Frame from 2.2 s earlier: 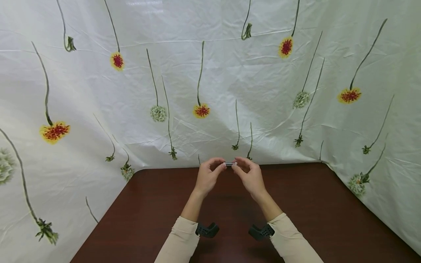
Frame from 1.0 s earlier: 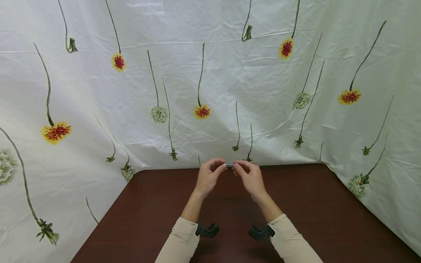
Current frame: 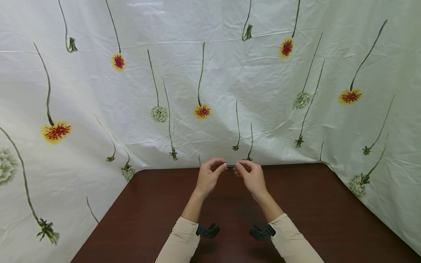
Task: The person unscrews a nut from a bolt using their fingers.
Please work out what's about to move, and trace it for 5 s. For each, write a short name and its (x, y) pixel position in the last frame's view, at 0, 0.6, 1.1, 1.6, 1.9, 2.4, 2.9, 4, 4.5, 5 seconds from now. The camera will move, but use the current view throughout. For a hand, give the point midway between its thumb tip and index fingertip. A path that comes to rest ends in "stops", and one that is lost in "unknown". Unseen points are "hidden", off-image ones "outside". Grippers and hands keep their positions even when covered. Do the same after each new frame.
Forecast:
silver metal bolt: (231, 165) (231, 166) (231, 165) (230, 166) (230, 166) (230, 166) (231, 166) (230, 165) (226, 163) (222, 167)
small metal nut: (236, 165) (236, 166) (236, 165) (236, 165) (237, 165) (236, 165) (236, 166) (238, 165) (241, 178) (254, 186)
left hand: (218, 164) (219, 164) (219, 164) (218, 164) (218, 164) (218, 164) (219, 164) (217, 164) (214, 163) (210, 168)
right hand: (227, 163) (226, 164) (226, 164) (225, 164) (226, 163) (226, 164) (226, 163) (227, 164) (231, 179) (244, 185)

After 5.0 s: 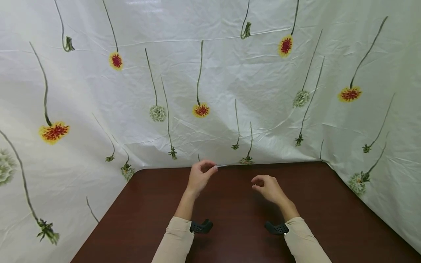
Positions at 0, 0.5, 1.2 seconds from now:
silver metal bolt: (221, 167) (216, 184) (211, 194)
small metal nut: (253, 185) (254, 189) (259, 192)
left hand: (209, 167) (205, 183) (199, 194)
right hand: (243, 184) (244, 188) (250, 192)

